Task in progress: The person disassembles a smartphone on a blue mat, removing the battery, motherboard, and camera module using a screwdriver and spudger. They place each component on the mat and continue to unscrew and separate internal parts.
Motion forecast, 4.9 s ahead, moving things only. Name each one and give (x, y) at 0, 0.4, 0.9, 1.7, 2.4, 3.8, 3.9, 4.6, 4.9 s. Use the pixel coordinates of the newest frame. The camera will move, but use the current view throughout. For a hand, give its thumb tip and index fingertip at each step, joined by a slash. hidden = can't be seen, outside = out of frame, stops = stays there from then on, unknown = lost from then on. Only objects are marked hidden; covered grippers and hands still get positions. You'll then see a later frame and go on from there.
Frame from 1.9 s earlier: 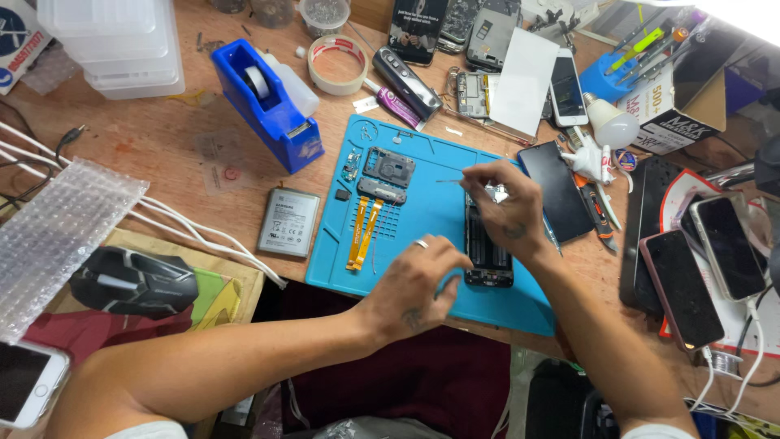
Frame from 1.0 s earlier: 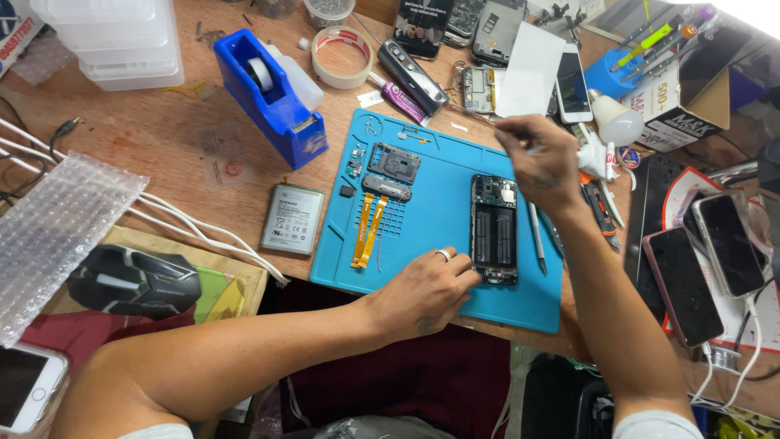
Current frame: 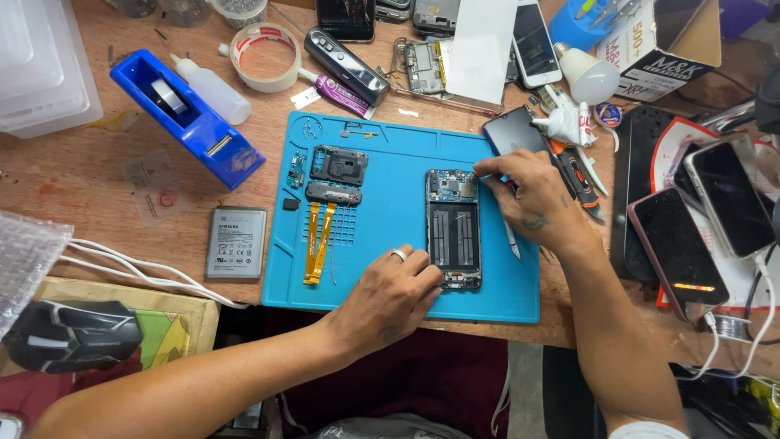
red-capped precision screwdriver: (509, 208) (509, 208) (505, 205) (492, 179) (493, 179) (509, 195) (509, 196) (501, 205) (497, 207)
left hand: (436, 292)/(430, 285) (436, 292)/(429, 286) (434, 293)/(429, 285) (432, 291)/(417, 283) (435, 292)/(421, 279) (439, 244)/(425, 222) (438, 245)/(425, 224) (420, 231)/(424, 224) (416, 233)/(422, 222)
right hand: (486, 182)/(479, 168) (542, 164)/(543, 153) (508, 219)/(525, 216) (480, 188)/(508, 143) (481, 183)/(505, 148) (482, 188)/(514, 167) (482, 187)/(513, 167) (474, 204)/(501, 181) (461, 213)/(495, 174)

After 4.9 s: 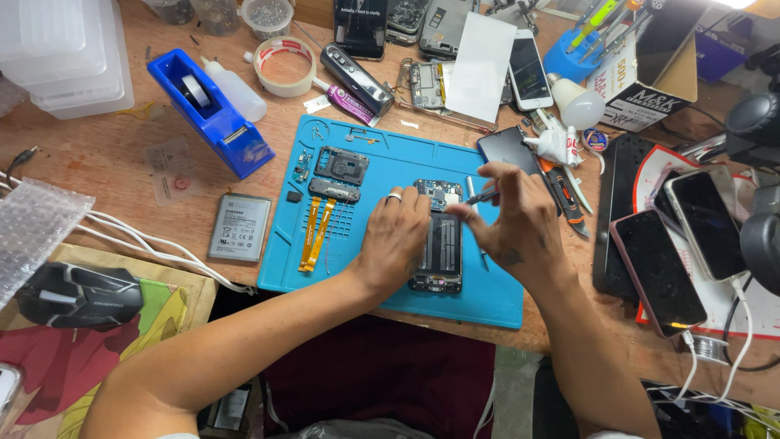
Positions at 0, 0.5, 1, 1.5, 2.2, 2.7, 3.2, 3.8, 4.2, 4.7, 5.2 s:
left hand: (413, 229)/(419, 218) (418, 225)/(435, 196) (423, 224)/(425, 214) (412, 225)/(418, 215) (424, 215)/(419, 217) (415, 229)/(420, 218) (470, 376)/(461, 363) (443, 242)/(444, 235) (432, 217)/(440, 205) (431, 220)/(440, 209) (436, 216)/(439, 207)
right hand: (454, 210)/(486, 175) (471, 193)/(488, 159) (474, 198)/(491, 160) (472, 198)/(490, 159) (471, 199)/(491, 162) (469, 199)/(489, 162) (470, 197)/(491, 161) (465, 206)/(490, 163) (469, 204)/(496, 159) (477, 201)/(498, 149) (474, 202)/(497, 151)

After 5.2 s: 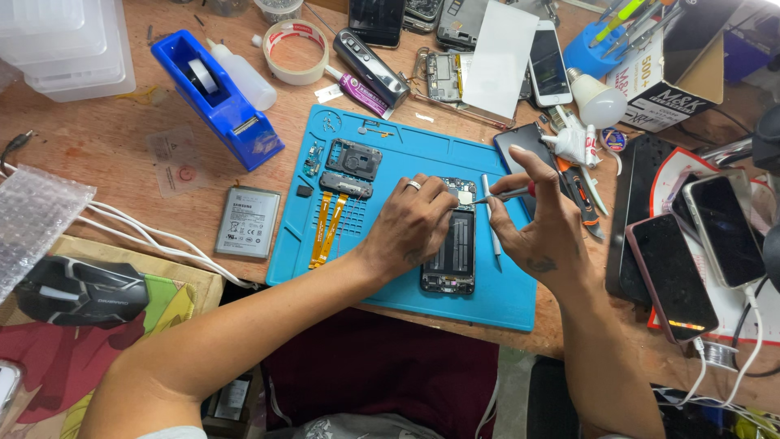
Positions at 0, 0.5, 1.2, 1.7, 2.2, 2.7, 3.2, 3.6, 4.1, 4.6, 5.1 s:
red-capped precision screwdriver: (507, 195) (525, 191) (526, 193) (528, 191) (528, 190) (533, 191) (527, 196) (528, 192) (528, 189) (528, 190) (512, 198)
left hand: (447, 216)/(451, 207) (462, 214)/(463, 206) (443, 236)/(449, 221) (330, 268)/(348, 226) (389, 240)/(403, 218) (451, 220)/(468, 210) (459, 216)/(465, 205) (346, 106)/(344, 88) (310, 129)/(315, 118) (433, 191)/(429, 166) (438, 212)/(433, 178)
right hand: (489, 203)/(518, 151) (510, 195)/(543, 143) (508, 193)/(541, 143) (511, 192)/(538, 142) (512, 189)/(541, 141) (518, 191)/(545, 140) (509, 197)/(531, 148) (510, 193)/(533, 143) (510, 190)/(534, 141) (512, 188)/(547, 130) (493, 207)/(513, 147)

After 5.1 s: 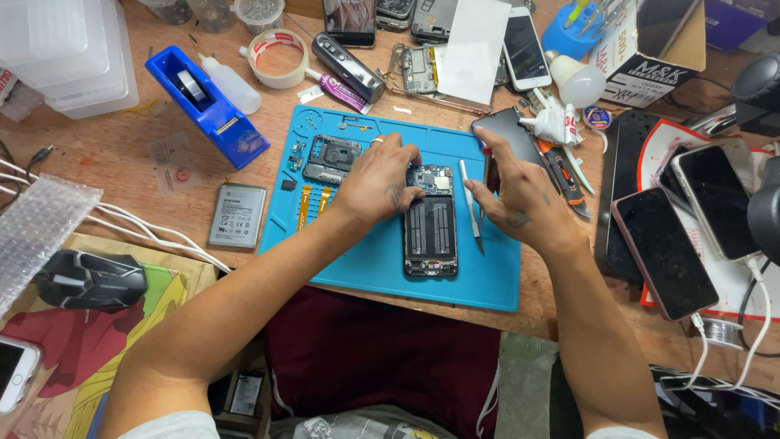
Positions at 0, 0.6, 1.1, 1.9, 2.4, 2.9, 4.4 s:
red-capped precision screwdriver: (486, 177) (481, 190) (495, 186) hidden hidden hidden (462, 206)
silver pen-shaped pry knife: (469, 201) (469, 201) (469, 201) (481, 161) (490, 141) (485, 140) (499, 139)
left hand: (421, 197)/(414, 166) (439, 204)/(436, 163) (438, 203)/(431, 169) (442, 196)/(428, 151) (440, 201)/(432, 161) stops
right hand: (469, 186)/(482, 128) (473, 194)/(478, 153) (482, 197)/(495, 159) (487, 184)/(493, 152) (473, 154)/(483, 147) (465, 158)/(479, 146) (489, 148)/(492, 141)

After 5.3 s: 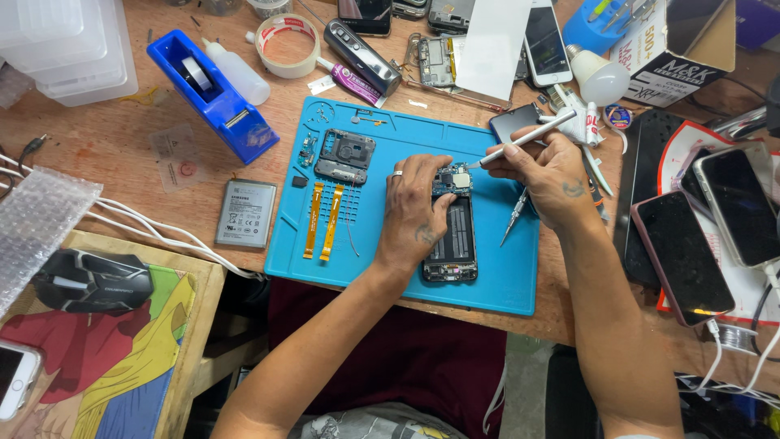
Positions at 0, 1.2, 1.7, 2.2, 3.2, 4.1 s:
silver pen-shaped pry knife: (525, 139) (492, 149) (475, 144) stops
left hand: (452, 199)/(449, 161) (463, 198)/(450, 157) (467, 200)/(458, 155) (447, 178)/(446, 176) (457, 184)/(455, 173) (455, 185)/(457, 175)
right hand: (511, 142)/(512, 134) (484, 174)/(497, 150) (472, 174)/(472, 154) (471, 171)/(482, 156) (460, 173)/(470, 166) (461, 175)/(474, 171)

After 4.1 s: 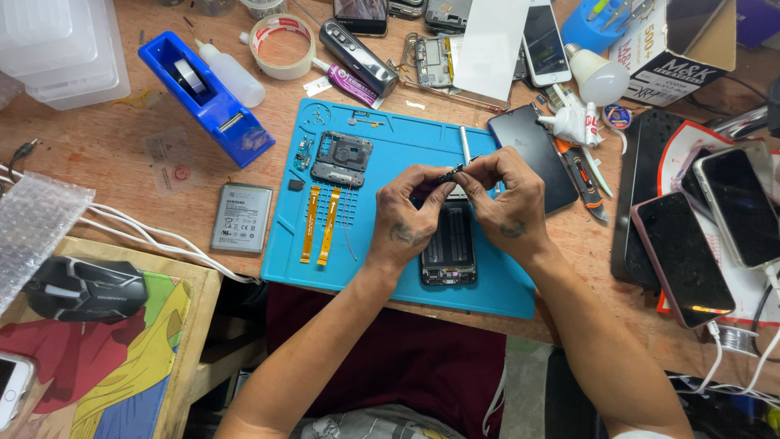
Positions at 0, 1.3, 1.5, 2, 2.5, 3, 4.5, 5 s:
phone motherboard: (448, 177) (446, 145) (410, 103) (365, 181) (364, 190) (374, 192) (379, 188) (381, 200)
tiny black camera module: hidden (481, 155) (478, 156) (412, 138) (404, 132) (398, 125) stops
left hand: (452, 186)/(453, 177) (437, 155)/(437, 147) (400, 103)/(397, 85) (362, 181)/(357, 161) (367, 193)/(363, 172) (378, 212)/(371, 167) (368, 188)/(372, 171) (377, 195)/(379, 187)
right hand: (457, 176)/(470, 173) (480, 163)/(494, 160) (478, 164)/(488, 157) (411, 141)/(414, 118) (395, 131)/(387, 114) (404, 179)/(407, 170) (394, 191)/(391, 186) (390, 192)/(391, 182)

